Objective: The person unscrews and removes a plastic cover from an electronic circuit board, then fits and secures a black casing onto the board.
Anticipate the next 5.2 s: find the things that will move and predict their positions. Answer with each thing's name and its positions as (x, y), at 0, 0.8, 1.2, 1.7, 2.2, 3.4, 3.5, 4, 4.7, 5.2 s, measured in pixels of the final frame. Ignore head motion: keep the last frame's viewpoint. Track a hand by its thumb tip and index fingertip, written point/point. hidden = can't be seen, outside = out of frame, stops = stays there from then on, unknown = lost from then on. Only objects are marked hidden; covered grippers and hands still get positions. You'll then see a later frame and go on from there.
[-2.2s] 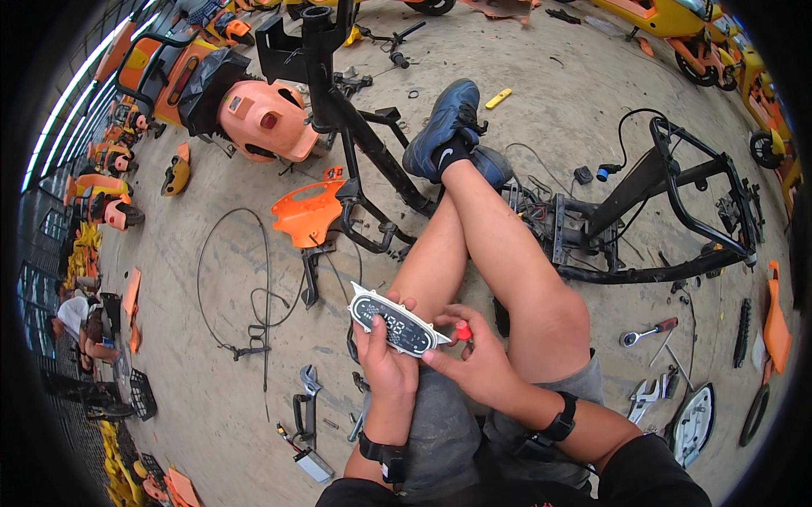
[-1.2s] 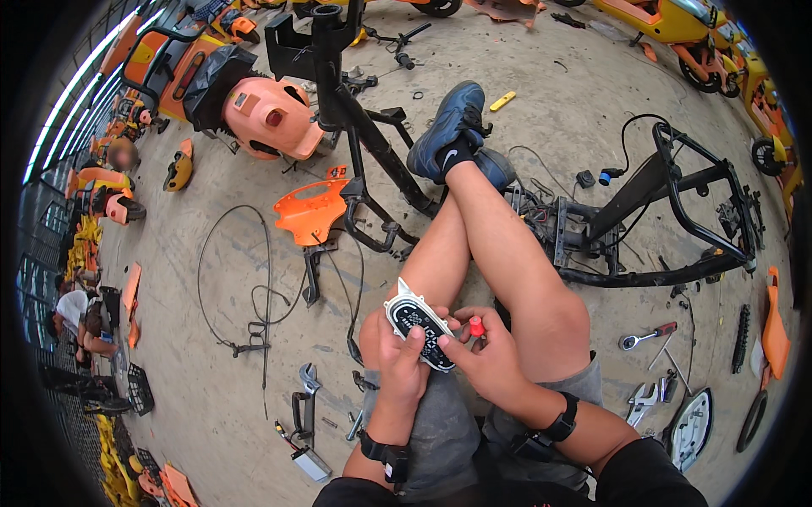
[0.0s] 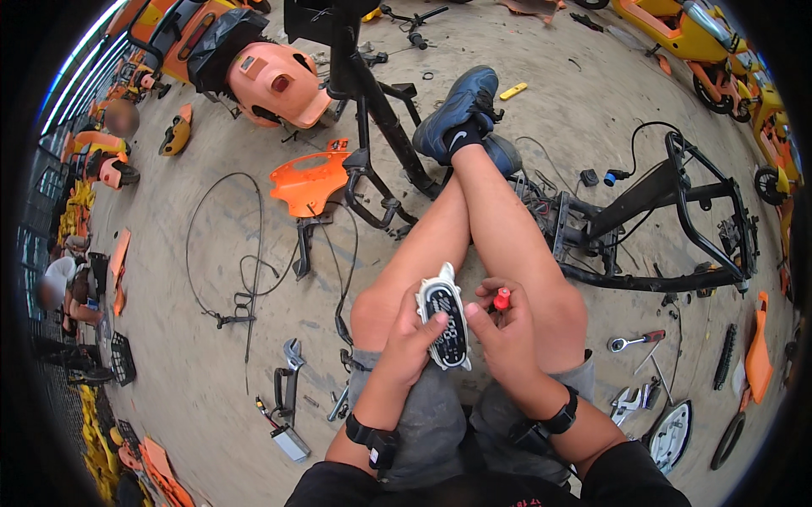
white-rimmed display circuit board: (444, 321) (424, 307) (423, 308) stops
red-handled screwdriver: (501, 299) (475, 308) (466, 314) (465, 321) (467, 321) stops
left hand: (446, 313)/(438, 279) (390, 286)/(423, 273) (400, 292)/(421, 275) (416, 299)/(418, 278) (416, 298)/(416, 278) (428, 305)/(416, 281) (427, 305)/(416, 281) (429, 307)/(414, 281) (430, 307)/(419, 279) (425, 306)/(420, 282)
right hand: (464, 313)/(482, 286) (441, 345)/(463, 291) (438, 347)/(458, 293) (437, 347)/(451, 297) (434, 346)/(449, 298) (439, 334)/(446, 300) (438, 335)/(445, 300) (438, 336)/(445, 301) (443, 328)/(448, 300) (443, 331)/(445, 300)

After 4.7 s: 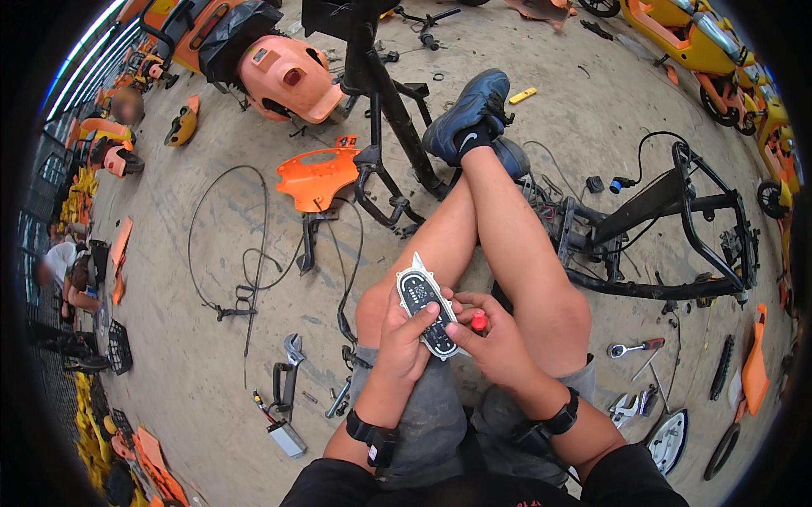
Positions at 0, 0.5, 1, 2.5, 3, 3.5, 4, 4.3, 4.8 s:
white-rimmed display circuit board: (429, 311) (423, 309) (423, 309) (328, 391) (348, 389) (353, 375) (324, 377) (303, 372) (243, 335)
red-handled screwdriver: (478, 322) (478, 321) (469, 324) (532, 388) hidden hidden hidden (640, 399) (659, 391)
left hand: (437, 306)/(427, 278) (431, 304)/(428, 281) (434, 308)/(424, 281) (313, 369)/(322, 365) (323, 375)/(340, 373) (338, 352)/(350, 356) (297, 354)/(317, 355) (269, 358)/(295, 348) (241, 344)/(266, 329)
right hand: (449, 327)/(455, 300) (449, 330)/(451, 300) (440, 341)/(451, 304) (534, 379)/(527, 368) (715, 380)/(704, 383) (619, 438)/(621, 437) (610, 427)/(615, 415) (634, 403)/(637, 403) (648, 397)/(652, 395)

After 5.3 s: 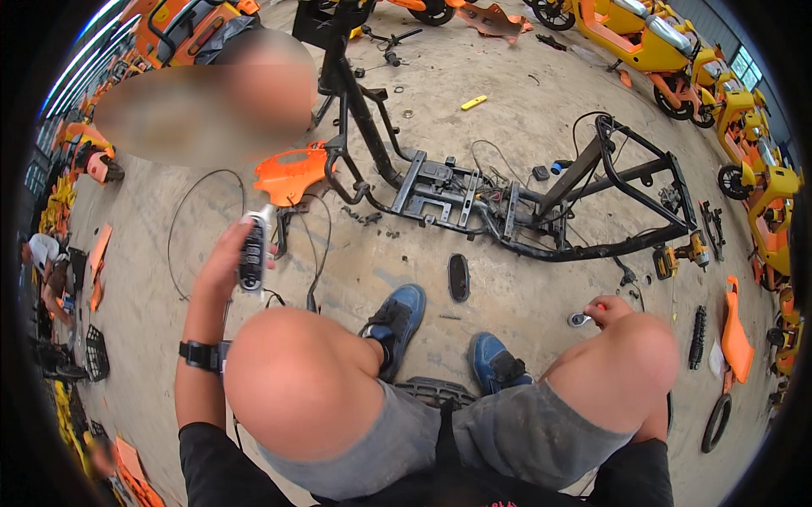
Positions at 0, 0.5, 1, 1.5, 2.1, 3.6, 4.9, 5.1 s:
white-rimmed display circuit board: (254, 251) (382, 290) (385, 304) stops
red-handled screwdriver: (599, 305) (500, 305) (481, 301) (460, 321) (476, 291) (465, 289) (467, 297) (474, 291)
black oval plastic cover: (459, 278) (459, 278) (459, 278) (459, 278) (459, 278) (443, 282) (446, 289) (452, 283)
left hand: (250, 223)/(261, 228) (394, 274)/(393, 278) (402, 286)/(400, 295) stops
right hand: (586, 312)/(589, 314) (495, 312)/(494, 308) (457, 317)/(453, 315) (461, 317)/(458, 318) (467, 292)/(474, 295) (460, 294)/(460, 288) (464, 295)/(464, 287) (468, 290)/(469, 285)

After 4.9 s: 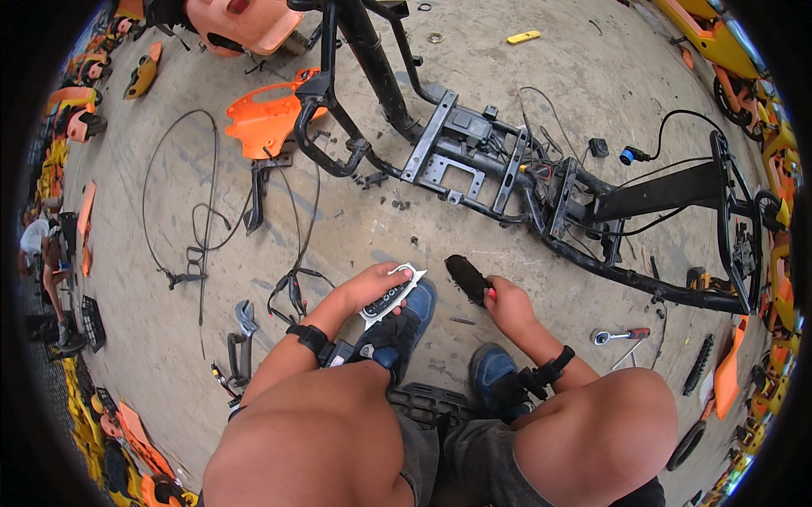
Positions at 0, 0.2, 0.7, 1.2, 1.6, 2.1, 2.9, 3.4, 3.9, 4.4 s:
white-rimmed display circuit board: (390, 295) (389, 297) (237, 277) hidden hidden (568, 138) (358, 41) (318, 51) (485, 214) (504, 260)
red-handled screwdriver: (491, 294) (501, 288) (563, 255) (730, 162) hidden (704, 358) (589, 299) (492, 254) (649, 232) (755, 173)
black oval plastic cover: (467, 279) (476, 273) (517, 243) (605, 47) hidden (675, 160) (442, 113) (397, 136) (522, 135) (507, 213)
left hand: (410, 271)/(410, 281) (408, 275)/(409, 284) (228, 260)/(237, 248) unknown
right hand: (488, 291)/(490, 281) (494, 286)/(496, 278) (544, 257)/(543, 245) (697, 156)/(666, 106) unknown

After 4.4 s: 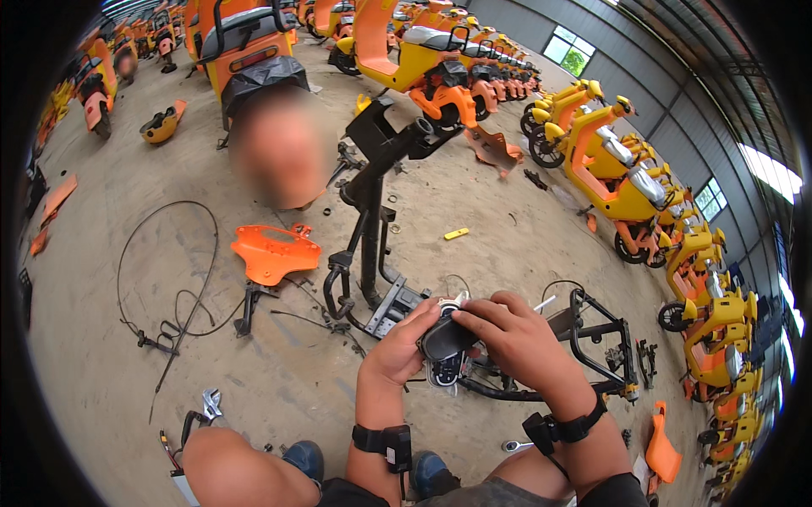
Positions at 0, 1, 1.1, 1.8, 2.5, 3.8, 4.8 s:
white-rimmed display circuit board: (447, 355) (447, 332) (446, 332) (407, 313) (405, 316) (376, 310) (341, 279)
red-handled screwdriver: (540, 305) (544, 307) (544, 308) (490, 344) (466, 360) (430, 332) hidden
black oval plastic cover: (448, 337) (488, 325) (488, 326) (484, 380) (475, 390) (436, 389) (385, 366)
left hand: (433, 306)/(456, 301) (409, 299)/(446, 281) (408, 296)/(444, 281) (403, 286)/(395, 280) (406, 288)/(392, 277) (372, 286)/(354, 276) (342, 280)/(375, 277)
right hand: (488, 344)/(463, 314) (518, 302)/(512, 277) (518, 302)/(511, 277) (465, 344)/(459, 309) (444, 363)/(440, 319) (403, 333)/(408, 338) (371, 297)/(357, 304)

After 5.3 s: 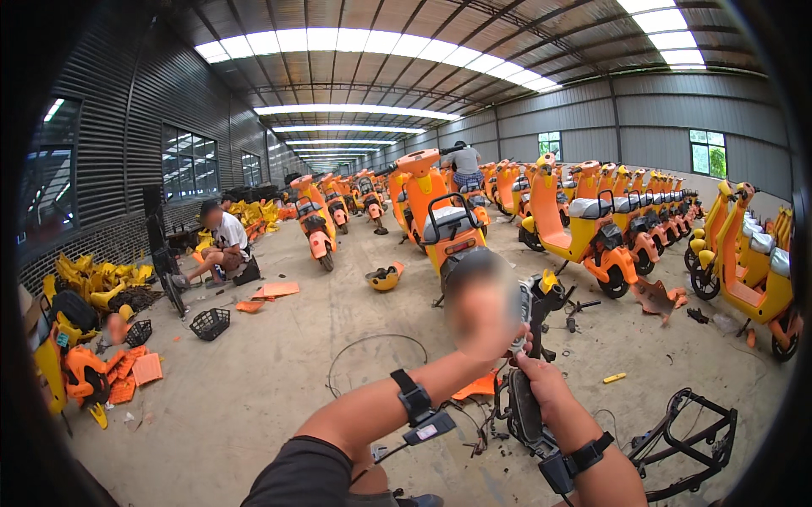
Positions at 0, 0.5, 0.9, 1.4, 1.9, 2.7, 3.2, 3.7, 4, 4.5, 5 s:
white-rimmed display circuit board: (523, 317) (500, 337) (494, 345) (510, 364) (515, 371) (500, 379) (498, 386) (496, 396) (495, 397) (499, 397) (507, 395)
red-handled screwdriver: hidden hidden hidden (547, 369) (545, 365) (531, 371) (530, 375) (526, 381) (525, 381) (532, 383) (541, 376)
black oval plastic cover: (524, 406) (561, 401) (550, 383) (548, 406) (541, 403) (527, 408) (527, 412) (527, 418) (526, 418) (532, 417) (535, 414)
left hand: (526, 319)/(526, 322) (515, 360)/(512, 347) (502, 373)/(503, 357) (515, 390)/(516, 372) (519, 399)/(517, 383) (500, 407)/(504, 396) (498, 395)/(503, 401) (494, 383)/(500, 405) (492, 376)/(502, 395) (505, 386)/(506, 408) (516, 395)/(516, 404)
right hand: (521, 354)/(510, 368) (549, 356)/(542, 368) (528, 332)/(524, 351) (531, 362)/(522, 378) (528, 356)/(522, 369) (513, 363)/(507, 377) (512, 368)/(507, 382) (507, 377)/(504, 389) (505, 379)/(503, 390) (510, 382)/(507, 391) (520, 374)/(514, 386)

